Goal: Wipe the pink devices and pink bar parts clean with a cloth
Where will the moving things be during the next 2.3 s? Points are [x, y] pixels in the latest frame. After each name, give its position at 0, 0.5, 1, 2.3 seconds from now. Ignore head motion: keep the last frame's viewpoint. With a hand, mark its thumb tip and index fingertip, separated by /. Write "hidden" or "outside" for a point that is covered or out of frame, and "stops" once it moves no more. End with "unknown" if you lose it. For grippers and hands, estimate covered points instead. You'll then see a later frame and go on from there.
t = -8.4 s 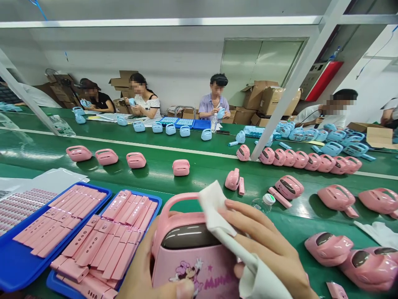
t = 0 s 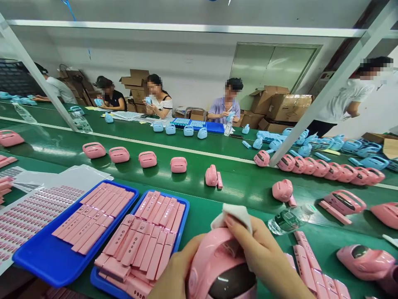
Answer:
white wiping cloth: [235, 218] [257, 223] [270, 270] [253, 249]
pink Minnie device with handle: [221, 267] [232, 283] [243, 251] [229, 243]
left hand: [227, 288]/[224, 240] outside/[229, 242] [265, 295]/[244, 231] [220, 228]/[238, 226]
right hand: [223, 217]/[217, 232] [267, 213]/[249, 217] [256, 280]/[249, 245] [246, 272]/[249, 248]

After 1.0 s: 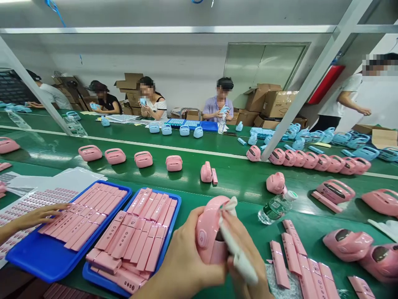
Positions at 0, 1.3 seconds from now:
white wiping cloth: [236, 245] [218, 225]
pink Minnie device with handle: [215, 231] [203, 225]
left hand: [229, 266]/[217, 214] [195, 212]/[213, 210]
right hand: [225, 255]/[219, 225] [213, 247]/[212, 223]

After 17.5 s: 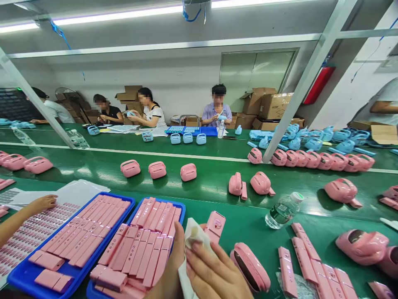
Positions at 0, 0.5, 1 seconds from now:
white wiping cloth: [192, 249] [252, 211] [249, 216]
pink bar part with buttons: hidden [201, 251] [212, 255]
right hand: [202, 270]/[191, 255] [250, 218]/[240, 205] [239, 219]/[231, 232]

